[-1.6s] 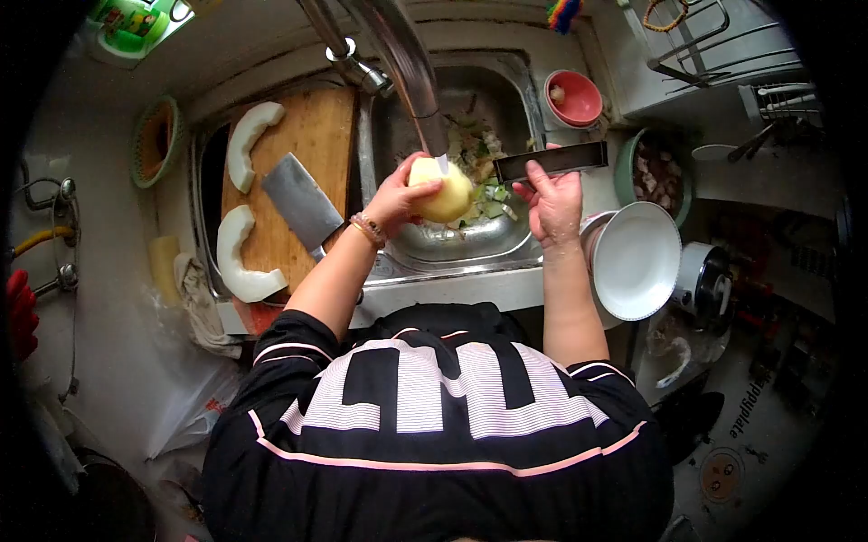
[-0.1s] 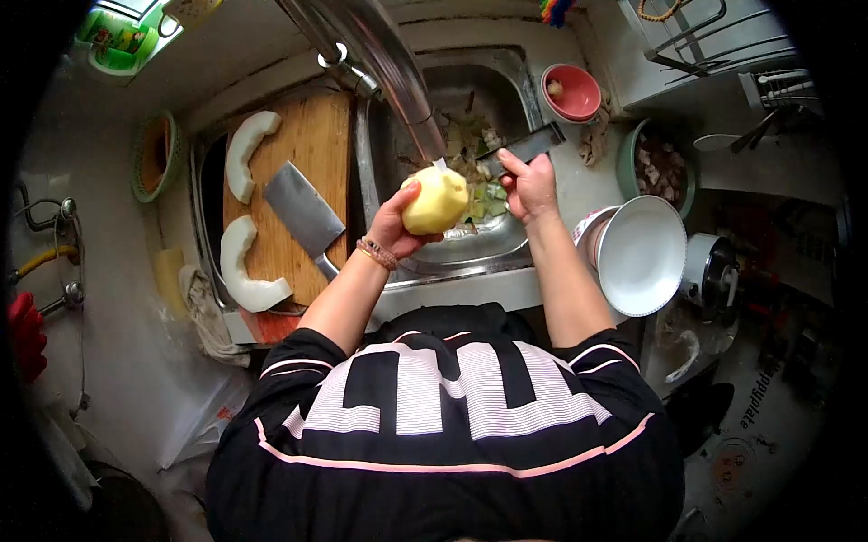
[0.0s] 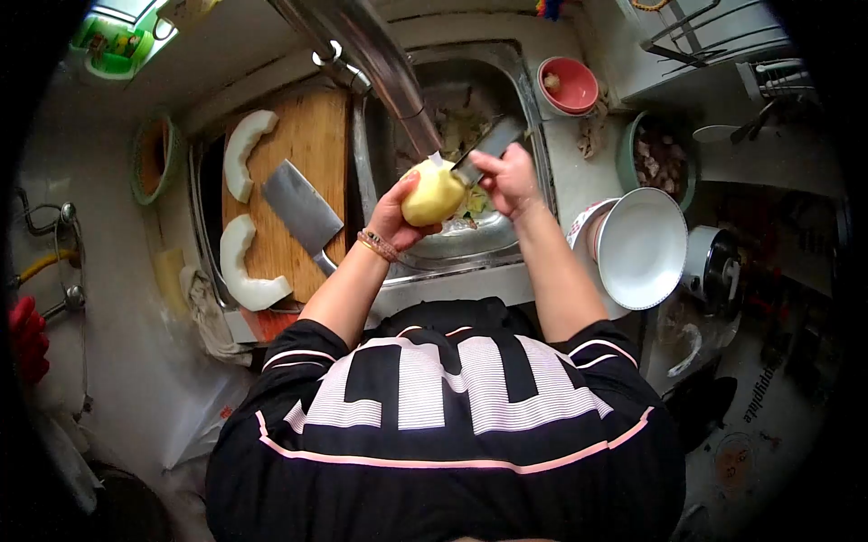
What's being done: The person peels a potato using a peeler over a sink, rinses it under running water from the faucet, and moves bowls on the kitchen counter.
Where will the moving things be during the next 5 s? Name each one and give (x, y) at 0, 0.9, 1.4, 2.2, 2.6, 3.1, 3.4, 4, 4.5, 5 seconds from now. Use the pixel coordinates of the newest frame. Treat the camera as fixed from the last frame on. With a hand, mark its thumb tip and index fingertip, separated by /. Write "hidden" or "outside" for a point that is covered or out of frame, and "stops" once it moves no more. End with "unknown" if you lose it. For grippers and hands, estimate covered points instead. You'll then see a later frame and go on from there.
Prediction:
peeled yellow potato: (433, 194) (429, 202) (430, 194) (433, 193) (419, 186) (403, 198) (446, 188) (446, 181) (442, 185) (450, 192)
flat metal peeler: (490, 149) (508, 146) (504, 135) (504, 140) (491, 156) (450, 157) (514, 162) (490, 151) (506, 140) (536, 139)
left hand: (411, 175)/(435, 173) (402, 172)/(447, 178) (406, 171)/(437, 178) (419, 176)/(423, 169) (434, 209)/(398, 164) (379, 199)/(393, 170) (408, 150)/(455, 156) (425, 152)/(463, 157) (418, 156)/(450, 160) (428, 165)/(471, 174)
right hand: (475, 153)/(484, 150) (490, 148)/(500, 150) (477, 151)/(481, 139) (479, 161)/(487, 167) (480, 151)/(482, 155) (435, 160)/(438, 157) (485, 153)/(480, 145) (471, 164)/(474, 157) (478, 150)/(488, 153) (513, 139)/(521, 147)

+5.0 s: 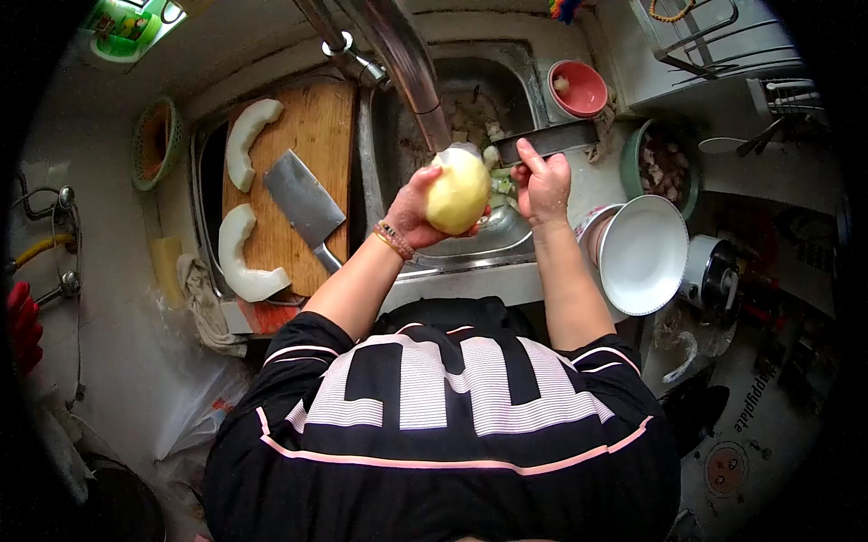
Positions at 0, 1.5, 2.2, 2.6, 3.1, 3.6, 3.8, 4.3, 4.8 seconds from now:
peeled yellow potato: (457, 190) (460, 173) (416, 182) (400, 189) (383, 175) (418, 161) (417, 157) (386, 177) (373, 174)
flat metal peeler: (545, 141) (500, 143) (466, 138) (479, 116) (487, 130) (478, 142) (475, 141) (444, 132) (410, 123)
left hand: (437, 161)/(478, 172) (444, 145)/(472, 157) (390, 159)/(419, 162) (369, 170)/(399, 169) (347, 162)/(379, 155) (400, 143)/(411, 139) (399, 137)/(414, 135) (355, 166)/(385, 161) (334, 166)/(364, 155)
right hand: (522, 139)/(530, 148) (482, 163)/(483, 156) (443, 145)/(451, 146) (441, 126)/(450, 131) (457, 135)/(462, 145) (457, 150)/(464, 161) (454, 144)/(459, 149) (450, 159)/(459, 147) (394, 137)/(420, 135)

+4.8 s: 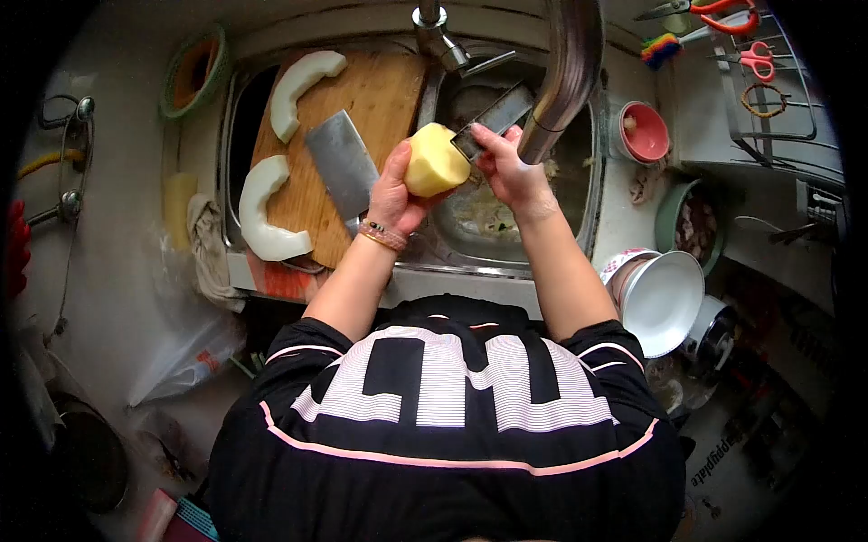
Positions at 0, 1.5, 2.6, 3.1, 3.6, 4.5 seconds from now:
peeled yellow potato: (437, 161) (459, 181) (542, 180) (514, 180) (542, 183) (519, 179)
flat metal peeler: (492, 122) (575, 129) (633, 189) (614, 175) (620, 168) (629, 180)
left hand: (400, 142)/(430, 139) (426, 157)/(458, 162) (544, 163)/(544, 161) (505, 157)/(515, 153) (531, 155)/(554, 171) (505, 157)/(530, 170)
right hand: (473, 132)/(497, 136) (532, 127)/(535, 133) (613, 176)/(611, 169) (598, 164)/(587, 157) (609, 160)/(598, 148) (605, 165)/(595, 160)

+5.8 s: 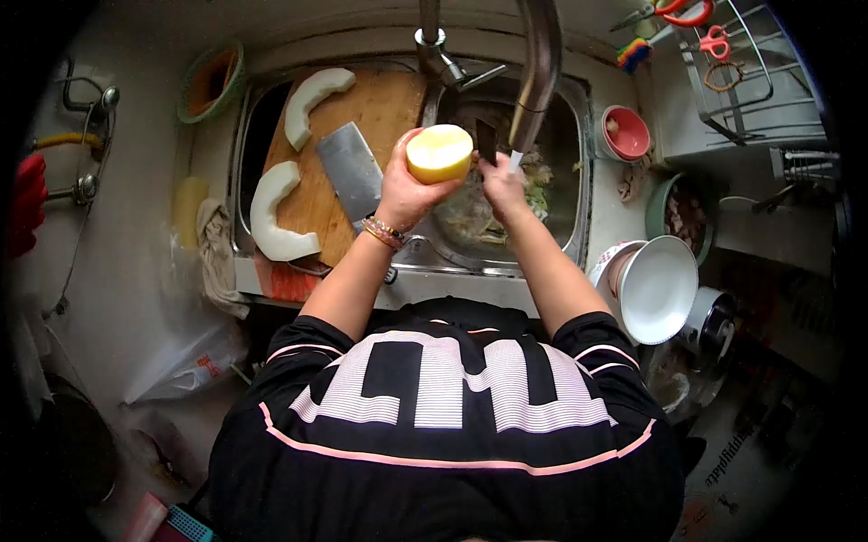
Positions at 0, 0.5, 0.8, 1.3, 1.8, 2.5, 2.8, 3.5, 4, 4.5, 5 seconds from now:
peeled yellow potato: (439, 153) (494, 177) (510, 192) (513, 177) (519, 177) (478, 160) (499, 167) (521, 187) (543, 179) (521, 169) (504, 160)
flat metal peeler: (486, 141) (559, 156) (560, 156) (570, 142) (560, 164) hidden hidden hidden hidden hidden hidden
white bowl: (658, 290) (658, 290) (658, 290) (658, 290) (658, 290) (658, 290) (658, 290) (658, 290) (656, 287) (687, 332) (643, 433)
left hand: (458, 181)/(423, 130) (504, 187)/(479, 145) (523, 206)/(515, 171) (496, 140)/(527, 156) (511, 136)/(534, 156) (467, 138)/(487, 134) (492, 145)/(520, 148) (505, 157)/(529, 166) (516, 140)/(555, 155) (504, 137)/(535, 155) (497, 131)/(522, 148)
right hand: (478, 156)/(477, 152) (554, 149)/(536, 151) (541, 150)/(540, 154) (550, 155)/(548, 147) (542, 175)/(544, 173) (501, 141)/(492, 139) (519, 147)/(513, 139) (611, 251)/(613, 237) (656, 321)/(655, 316) (678, 368)/(675, 359) (623, 437)/(625, 434)

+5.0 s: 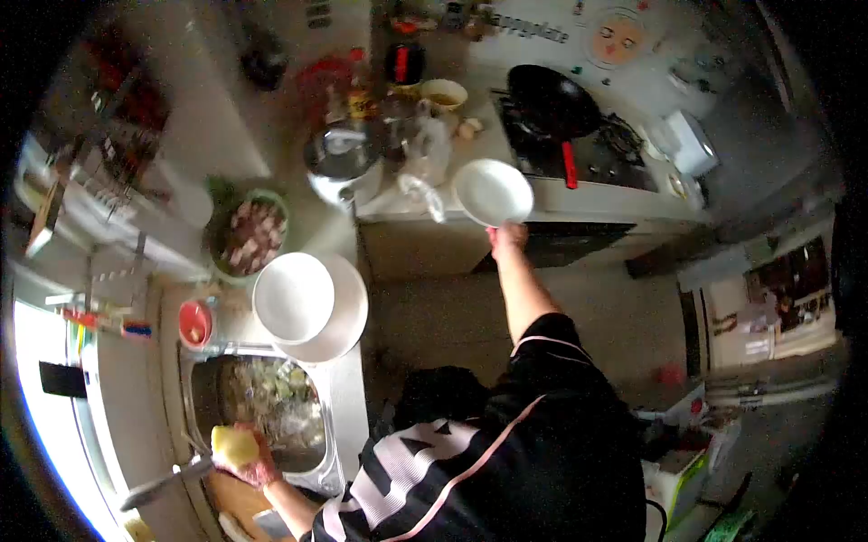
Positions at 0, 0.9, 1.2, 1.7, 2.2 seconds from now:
white bowl: (492, 192) (475, 179) stops
left hand: (216, 459)/(224, 433) (235, 403)/(246, 384) (237, 408)/(248, 387) (215, 443)/(221, 421) (222, 463)/(227, 442)
right hand: (503, 216)/(499, 213) (473, 223)/(472, 228) (463, 279)/(463, 283) (365, 280)/(364, 275) (315, 290)/(314, 283)

